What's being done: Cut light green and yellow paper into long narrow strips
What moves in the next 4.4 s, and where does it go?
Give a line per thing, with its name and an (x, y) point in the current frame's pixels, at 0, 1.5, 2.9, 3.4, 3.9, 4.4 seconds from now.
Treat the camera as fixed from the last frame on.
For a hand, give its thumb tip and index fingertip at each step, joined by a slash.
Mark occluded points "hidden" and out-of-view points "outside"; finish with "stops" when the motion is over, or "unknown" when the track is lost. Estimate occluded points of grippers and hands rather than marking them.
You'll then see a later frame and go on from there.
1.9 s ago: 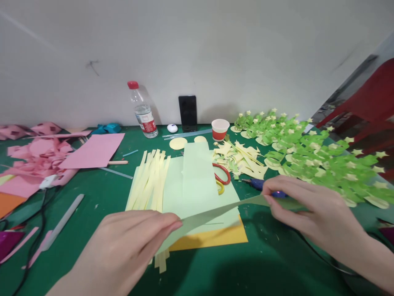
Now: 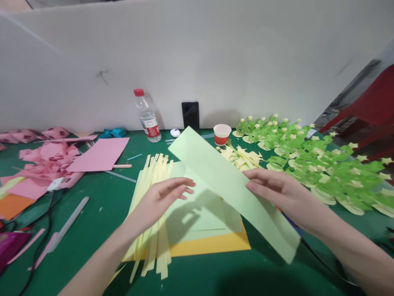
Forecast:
light green paper sheet with a lengthwise crease: (231, 186) (226, 196) (200, 193) (211, 190) (213, 203) (222, 206)
left hand: (178, 180)/(184, 183) (206, 186)/(214, 187) (214, 197)/(209, 169) (227, 208)/(230, 171) (218, 204)/(216, 191) (232, 214)/(228, 197)
right hand: (247, 186)/(239, 191) (226, 186)/(214, 181) (234, 195)/(212, 190) (226, 204)/(226, 224) (238, 204)/(244, 202) (243, 208)/(232, 214)

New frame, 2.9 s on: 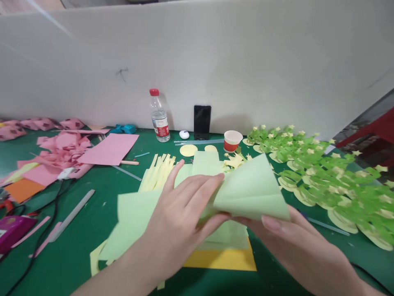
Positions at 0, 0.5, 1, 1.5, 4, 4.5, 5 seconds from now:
light green paper sheet with a lengthwise crease: (212, 206) (224, 204) (225, 219) (237, 225) hidden (303, 203) (269, 170)
left hand: (226, 211)/(224, 181) (242, 227)/(248, 186) (231, 220)/(228, 205) (249, 236)/(243, 214) (203, 142)/(205, 143) (310, 181)/(321, 186) (214, 179)/(218, 185)
right hand: (253, 215)/(225, 204) (241, 223)/(238, 245) (257, 226)/(266, 226) (262, 231)/(249, 236) unknown

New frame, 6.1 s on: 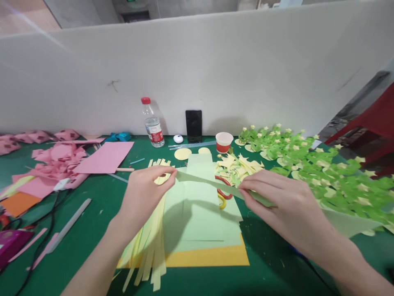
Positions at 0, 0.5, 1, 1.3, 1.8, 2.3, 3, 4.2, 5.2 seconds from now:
light green paper sheet with a lengthwise crease: (259, 197) (248, 214) (247, 211) (267, 193) (235, 203) (221, 208) (199, 177) (208, 203) (212, 211)
left hand: (176, 173)/(177, 176) (210, 196)/(214, 195) (205, 195)/(210, 200) (175, 168)/(178, 171) (213, 202)/(212, 211) (209, 210)/(208, 217) (155, 185)/(158, 189) (190, 210)/(192, 213) (205, 215)/(207, 221)
right hand: (246, 186)/(241, 195) (233, 199)/(227, 209) (233, 196)/(229, 207) (252, 181)/(249, 192) (223, 197)/(220, 203) (229, 200)/(228, 209) (288, 154)/(295, 159) (242, 189)/(239, 200) (218, 205)/(214, 211)

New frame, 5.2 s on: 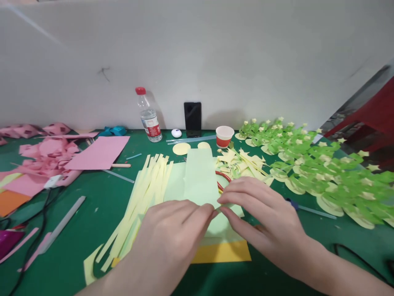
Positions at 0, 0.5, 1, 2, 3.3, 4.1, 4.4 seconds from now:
light green paper sheet with a lengthwise crease: (217, 210) (215, 195) (196, 175) (234, 184) (194, 168) (218, 198) (211, 209)
left hand: (210, 215)/(210, 221) (201, 209)/(202, 210) (168, 195)/(175, 198) (181, 172)/(183, 177) (167, 176)/(169, 180) (206, 205)/(208, 200) (203, 205)/(210, 212)
right hand: (223, 203)/(218, 210) (243, 187)/(238, 197) (289, 141)/(281, 141) (247, 183)/(243, 195) (283, 155)/(284, 163) (228, 194)/(225, 203) (237, 190)/(233, 199)

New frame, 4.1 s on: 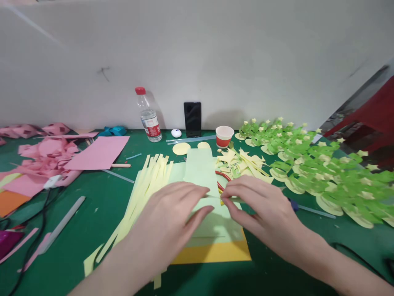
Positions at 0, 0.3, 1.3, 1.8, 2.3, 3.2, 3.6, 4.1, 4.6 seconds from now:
light green paper sheet with a lengthwise crease: (219, 198) (211, 209) (208, 184) (220, 183) (227, 192) (220, 201) (237, 212) (254, 191) (264, 202)
left hand: (207, 205)/(208, 200) (203, 205)/(210, 212) (188, 182)/(185, 196) (206, 184)/(204, 180) (233, 219)/(222, 169) (201, 188)/(214, 195) (211, 193)/(183, 209) (275, 205)/(261, 149) (299, 216)/(301, 161)
right hand: (228, 194)/(225, 203) (237, 190)/(233, 199) (265, 163)/(268, 173) (230, 182)/(256, 208) (232, 186)/(244, 198) (240, 187)/(242, 195) (265, 168)/(259, 175) (275, 187)/(278, 219) (295, 210)/(284, 220)

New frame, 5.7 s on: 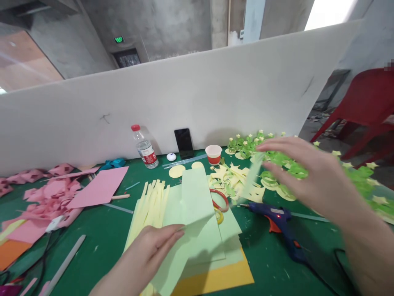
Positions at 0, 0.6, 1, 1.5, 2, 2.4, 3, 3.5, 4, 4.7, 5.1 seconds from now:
light green paper sheet with a lengthwise crease: (206, 224) (250, 217) (231, 235) (249, 220) (215, 232) (192, 202) (190, 218) (180, 202) (177, 223) (180, 225) (175, 208)
scissors with red and yellow handles: (219, 204) (219, 204) (219, 204) (219, 204) (219, 204) (219, 204) (219, 204) (217, 206) (216, 208) (225, 166) (248, 178)
left hand: (179, 231)/(183, 244) (151, 216)/(161, 211) (199, 235)/(208, 239) (160, 200)/(164, 197) (194, 236)/(201, 239) (152, 216)/(157, 220) (148, 218)/(156, 224) (186, 231)/(194, 233) (190, 240)/(199, 241) (192, 241)/(196, 247) (183, 216)/(176, 235)
right hand: (259, 166)/(253, 159) (220, 214)/(216, 226) (211, 231)/(207, 244) (219, 211)/(214, 224) (206, 225)/(203, 237) (234, 188)/(231, 198) (212, 231)/(204, 200) (181, 206)/(183, 203) (205, 212)/(205, 204) (223, 178)/(222, 180) (223, 189)/(234, 199)

